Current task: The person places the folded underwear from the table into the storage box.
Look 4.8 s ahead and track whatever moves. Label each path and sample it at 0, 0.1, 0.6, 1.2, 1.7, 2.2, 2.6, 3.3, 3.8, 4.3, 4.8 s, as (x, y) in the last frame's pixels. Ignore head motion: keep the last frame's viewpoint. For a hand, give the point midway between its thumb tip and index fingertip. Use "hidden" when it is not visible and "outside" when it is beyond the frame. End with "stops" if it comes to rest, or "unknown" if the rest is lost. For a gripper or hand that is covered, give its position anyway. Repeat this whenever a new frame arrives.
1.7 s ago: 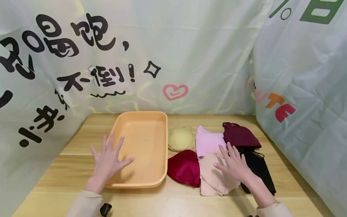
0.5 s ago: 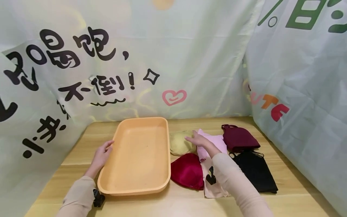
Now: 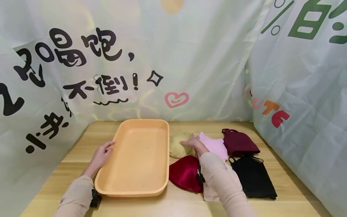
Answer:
folded yellow bra: (181, 146) (181, 146) (181, 146) (184, 137) (182, 128) (176, 128) (170, 128) (156, 134) (151, 137) (149, 139) (145, 142)
right hand: (189, 138) (189, 139) (191, 140) (195, 131) (194, 123) (188, 122) (183, 122) (169, 127) (164, 130) (161, 132) (159, 135)

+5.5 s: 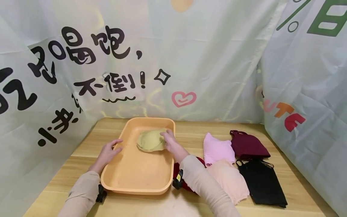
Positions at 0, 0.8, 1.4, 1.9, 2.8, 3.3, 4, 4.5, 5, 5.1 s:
folded red satin bra: (180, 174) (180, 174) (180, 174) (180, 174) (180, 174) (180, 174) (180, 174) (192, 176) stops
right hand: (167, 132) (171, 132) (177, 139) (179, 147) (187, 153) (188, 160) (190, 164) stops

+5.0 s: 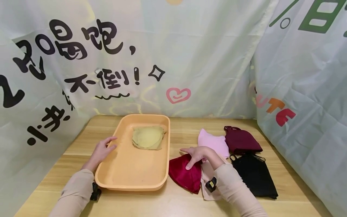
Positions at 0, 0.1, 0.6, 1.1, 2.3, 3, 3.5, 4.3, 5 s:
folded red satin bra: (187, 173) (187, 173) (186, 174) (184, 173) (187, 166) (184, 160) (179, 153) (167, 146) (157, 145)
right hand: (186, 160) (186, 160) (185, 159) (183, 158) (188, 150) (188, 143) (184, 137) (176, 136) (167, 138)

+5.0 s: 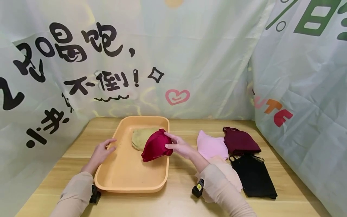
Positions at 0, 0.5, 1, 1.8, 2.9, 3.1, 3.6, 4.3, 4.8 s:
folded red satin bra: (157, 146) (155, 148) (150, 153) (150, 155) (145, 163) stops
right hand: (167, 139) (161, 143) (156, 149) (160, 150) (164, 148) (165, 148) (170, 146) (180, 149) (187, 147)

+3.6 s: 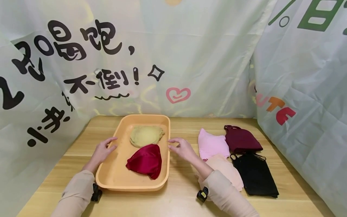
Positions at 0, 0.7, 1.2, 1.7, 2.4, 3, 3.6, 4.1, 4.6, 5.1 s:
right hand: (171, 145) (181, 147) (188, 146) (193, 145) (199, 145) (202, 143) (208, 140) (214, 135) stops

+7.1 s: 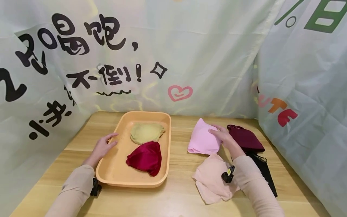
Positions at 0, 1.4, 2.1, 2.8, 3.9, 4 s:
folded pink bra: (204, 138) (192, 129) (187, 127) (182, 127) (168, 129) (166, 129)
right hand: (213, 127) (206, 120) (203, 119) (197, 119) (182, 121) (180, 121)

